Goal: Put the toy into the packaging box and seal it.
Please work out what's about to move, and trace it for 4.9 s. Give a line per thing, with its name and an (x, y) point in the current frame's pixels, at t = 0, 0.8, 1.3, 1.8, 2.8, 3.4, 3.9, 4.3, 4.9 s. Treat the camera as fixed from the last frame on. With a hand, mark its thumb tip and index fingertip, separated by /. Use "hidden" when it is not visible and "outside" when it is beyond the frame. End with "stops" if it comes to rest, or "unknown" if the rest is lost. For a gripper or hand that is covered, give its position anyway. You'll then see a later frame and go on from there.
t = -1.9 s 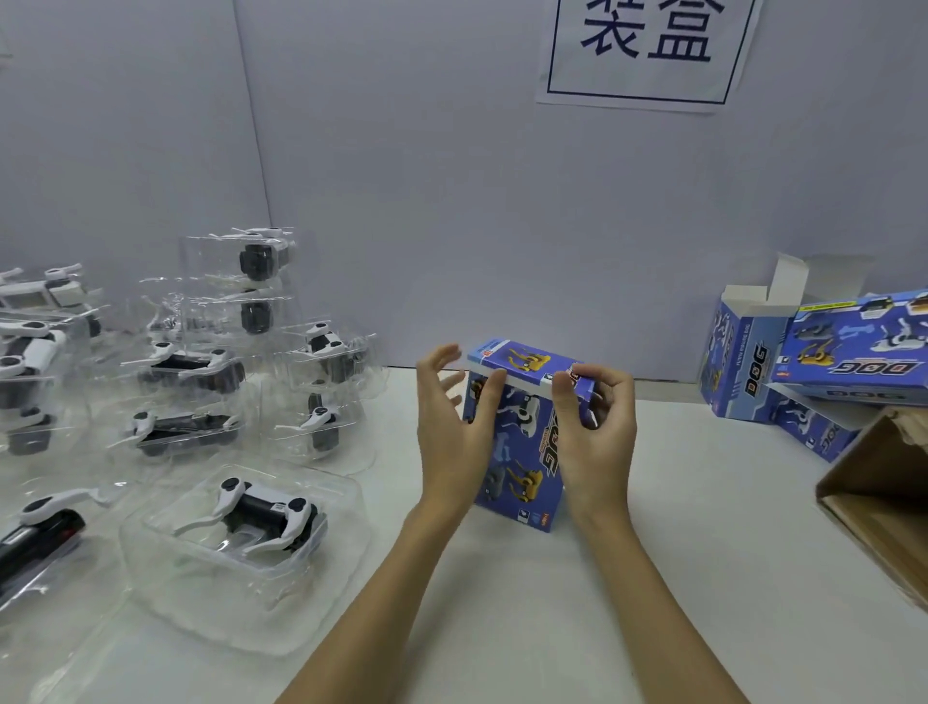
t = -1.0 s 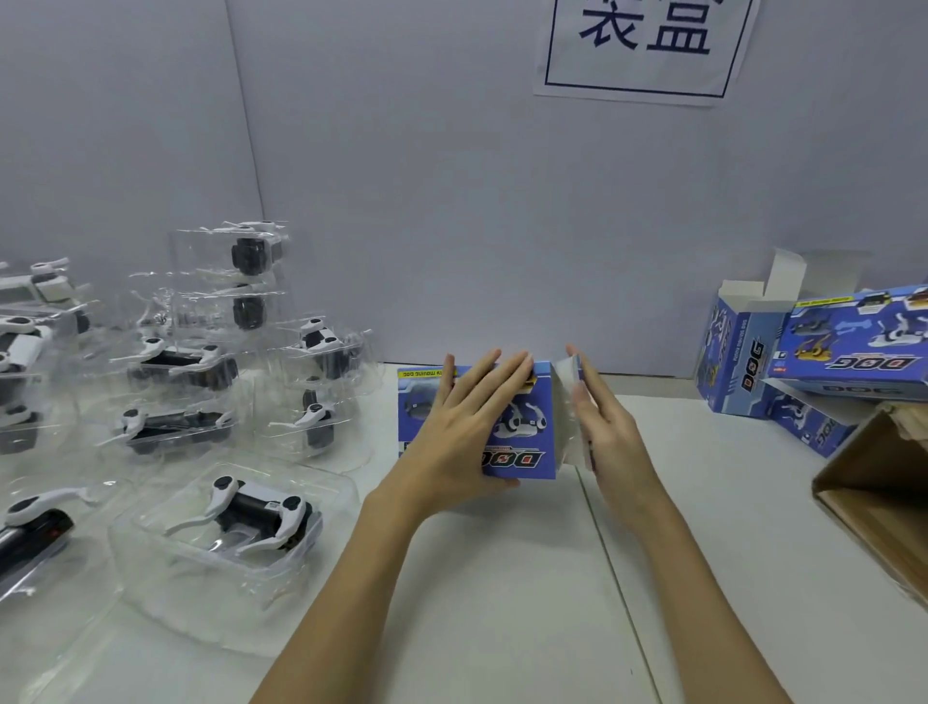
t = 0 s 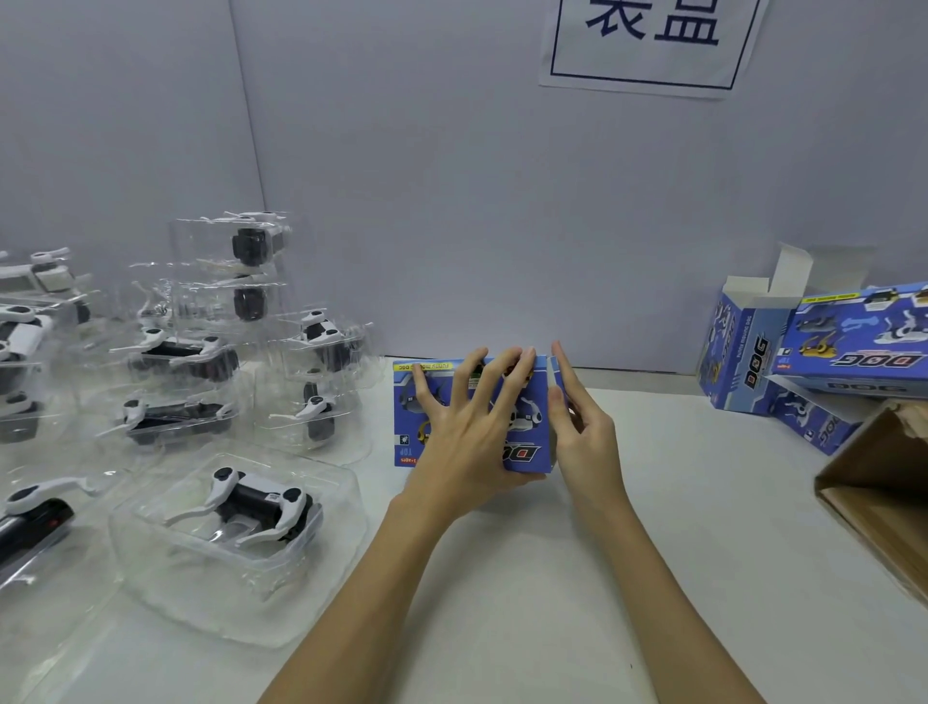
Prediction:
blue DOG toy box with toy inside: (476, 415) (467, 398) (464, 393) (463, 395) (454, 401) (430, 421) (426, 425) stops
left hand: (550, 462)/(521, 353) (548, 430)/(531, 351) (544, 414)/(516, 343) (547, 414)/(524, 355) (546, 420)/(527, 368) (547, 435)/(524, 402) (534, 436)/(522, 408) (524, 426)/(514, 379) (524, 424)/(518, 359)
right hand: (551, 385)/(558, 345) (551, 384)/(543, 347) (548, 383)/(537, 347) (550, 386)/(544, 343) (543, 387)/(533, 353) (524, 406)/(516, 374) (522, 412)/(513, 386) (519, 404)/(506, 380) (517, 412)/(506, 385)

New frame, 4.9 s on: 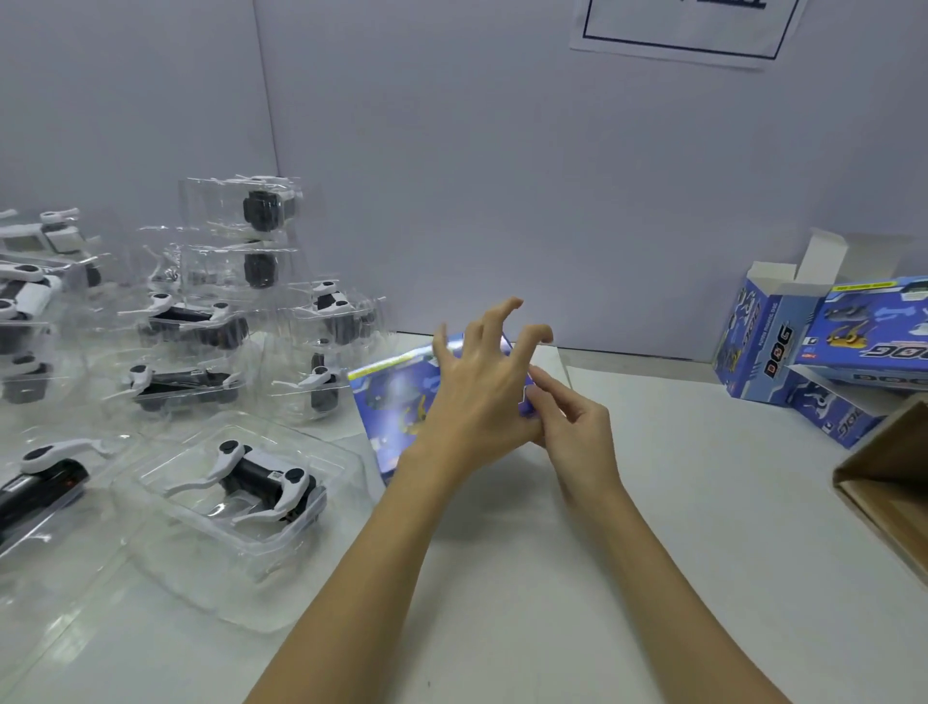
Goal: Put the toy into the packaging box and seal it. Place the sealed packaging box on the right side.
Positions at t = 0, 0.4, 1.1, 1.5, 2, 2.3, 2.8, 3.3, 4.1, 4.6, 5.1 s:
blue DOG toy box with toy inside: (435, 402) (511, 395) (524, 381) (542, 356) (531, 368) (531, 376) (528, 407) (547, 347) hidden hidden hidden
blue DOG packaging box with open flap: (870, 331) (870, 331) (870, 331) (870, 331) (870, 331) (870, 331) (870, 331) (870, 331) (912, 320) (735, 257) (549, 407)
left hand: (543, 403)/(539, 337) (560, 432)/(503, 331) (443, 337)/(465, 384) (445, 328)/(460, 342) (478, 341)/(492, 349) (489, 348)/(488, 347) (489, 356)/(484, 343) (546, 389)/(521, 347) (515, 377)/(547, 413) (517, 370)/(530, 371) (567, 400)/(523, 325)
right hand: (535, 391)/(525, 363) (562, 376)/(574, 344) (599, 367)/(601, 343) (649, 352)/(612, 341) (619, 354)/(586, 350) (608, 363)/(587, 358) (593, 385)/(587, 373) (588, 379)/(582, 406) (861, 341)/(892, 332) (859, 257)/(870, 226) (625, 350)/(690, 297)

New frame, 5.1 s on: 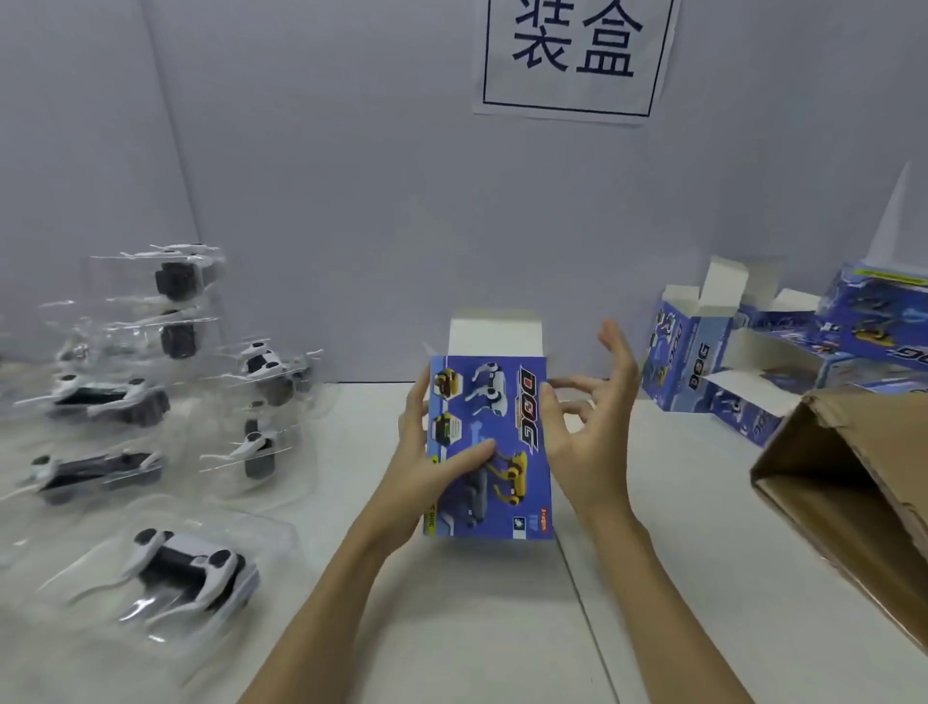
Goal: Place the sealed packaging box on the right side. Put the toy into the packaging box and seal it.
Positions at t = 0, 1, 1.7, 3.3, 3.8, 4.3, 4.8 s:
blue DOG packaging box with open flap: (489, 446) (486, 478) (471, 475) hidden hidden (363, 404) (390, 411)
toy robot dog in clear plastic tray: (180, 575) (180, 575) (180, 575) (180, 575) (253, 479) (469, 457) (503, 466)
left hand: (495, 442)/(449, 372) (458, 385)/(416, 332) (453, 396)/(420, 369) unknown
right hand: (544, 387)/(594, 334) (530, 385)/(562, 340) (513, 403)/(536, 399) (192, 558)/(227, 485) (251, 478)/(273, 431) (472, 461)/(462, 432) (508, 469)/(504, 431)

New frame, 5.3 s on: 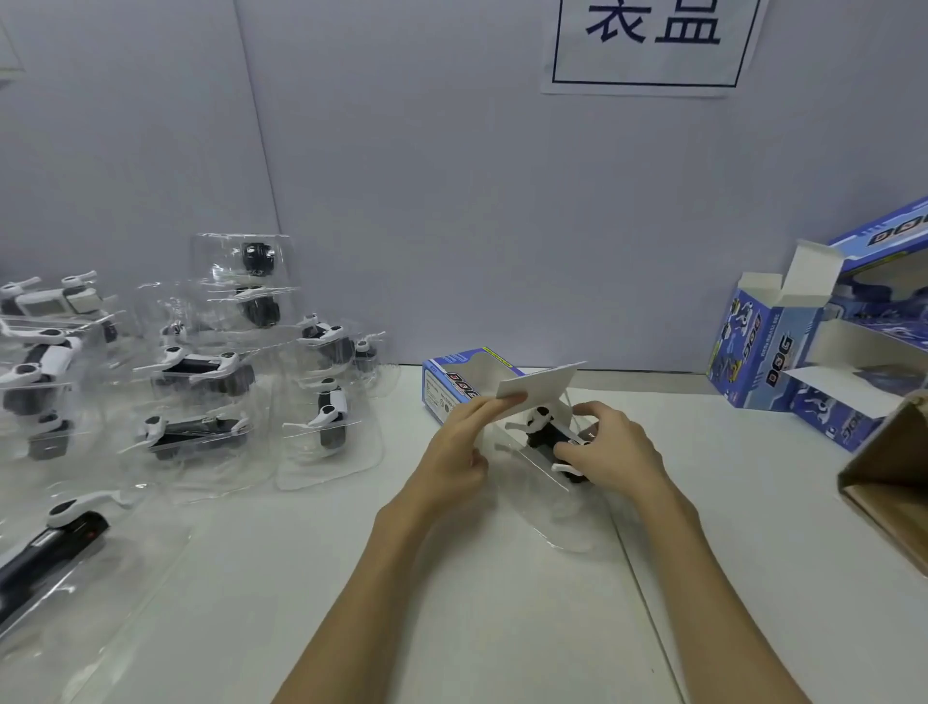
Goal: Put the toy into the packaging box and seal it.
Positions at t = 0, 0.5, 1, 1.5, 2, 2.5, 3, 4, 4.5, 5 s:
blue DOG packaging box with open flap: (478, 386) (495, 392) (512, 400) (535, 409) (528, 409) (523, 461) stops
toy robot dog in clear plastic tray: (554, 449) (555, 446) (518, 431) (532, 415) (527, 359) (527, 378) (528, 387) (523, 387) (520, 387) (532, 390)
left hand: (462, 462)/(518, 394) (563, 488)/(545, 402) (498, 427)/(468, 390) (495, 395)/(488, 378) (471, 348)/(474, 359) (486, 352)/(513, 354) (502, 380)/(478, 307) (488, 371)/(504, 372) (479, 359)/(469, 351) (485, 364)/(513, 386)
right hand: (558, 446)/(575, 408) (595, 412)/(581, 421) (553, 442)/(560, 425) (560, 396)/(573, 398) (588, 375)/(582, 353) (591, 370)/(555, 353) (587, 382)/(604, 328) (595, 379)/(566, 366) (608, 366)/(595, 351) (597, 375)/(582, 392)

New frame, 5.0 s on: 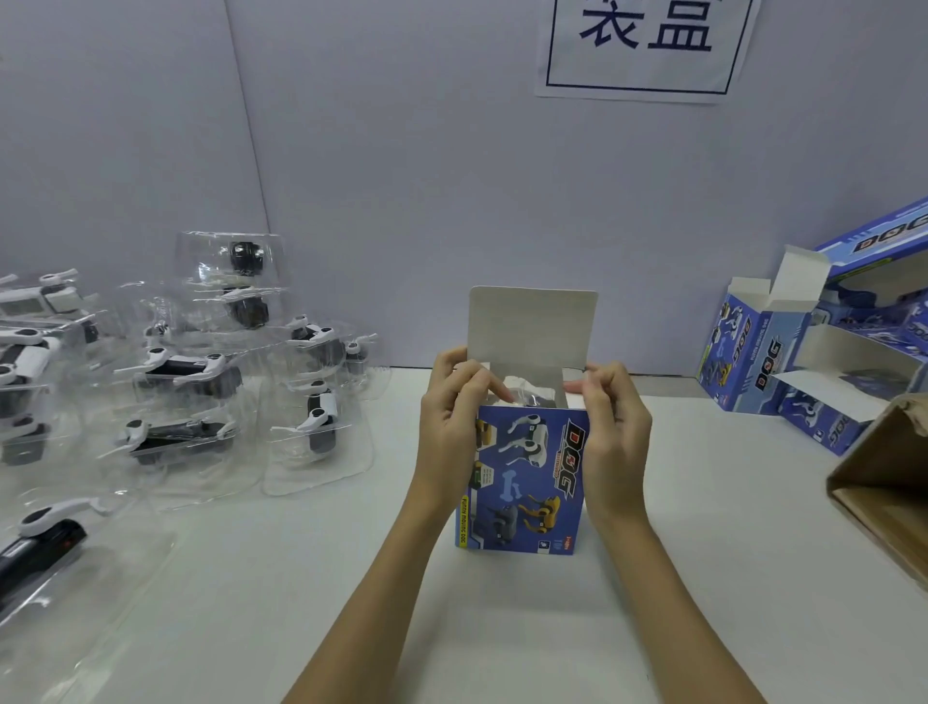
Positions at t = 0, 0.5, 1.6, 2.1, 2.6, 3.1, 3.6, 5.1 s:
blue DOG packaging box with open flap: (521, 470) (525, 464) (479, 406) (489, 410) (489, 414) (485, 416) (488, 415) (497, 419)
left hand: (479, 368)/(507, 389) (453, 369)/(501, 373) (517, 459)/(482, 344) (526, 458)/(496, 347) (525, 462)/(503, 350) (524, 465)/(505, 354) (532, 462)/(507, 354) (544, 469)/(527, 353)
right hand: (592, 378)/(577, 395) (594, 372)/(565, 372) (539, 391)/(552, 368) (546, 397)/(559, 350) (551, 398)/(565, 349) (560, 389)/(566, 356) (566, 390)/(570, 354) (574, 387)/(571, 346)

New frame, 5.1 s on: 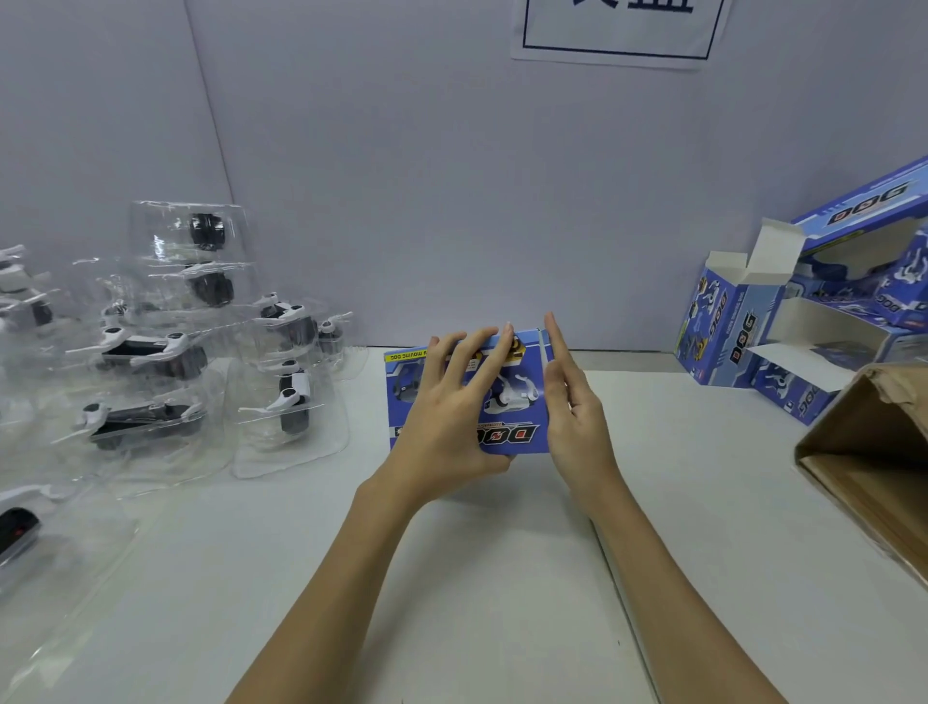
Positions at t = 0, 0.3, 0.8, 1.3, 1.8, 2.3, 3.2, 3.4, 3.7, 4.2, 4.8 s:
blue DOG packaging box with open flap: (471, 393) (472, 397) (442, 404) (508, 385) (487, 399) stops
left hand: (520, 443)/(501, 326) (528, 448)/(507, 329) (524, 454)/(502, 345) (518, 433)/(480, 352) (478, 410)/(490, 391) (475, 420)/(484, 392) (462, 413)/(478, 392) (480, 426)/(482, 388) (476, 423)/(481, 392) (458, 414)/(480, 393) (461, 412)/(482, 395)
right hand: (549, 359)/(547, 318) (553, 360)/(551, 317) (510, 381)/(516, 346) (541, 380)/(567, 366) (532, 406)/(541, 397) (532, 401)/(510, 387) (529, 403)/(525, 384) stops

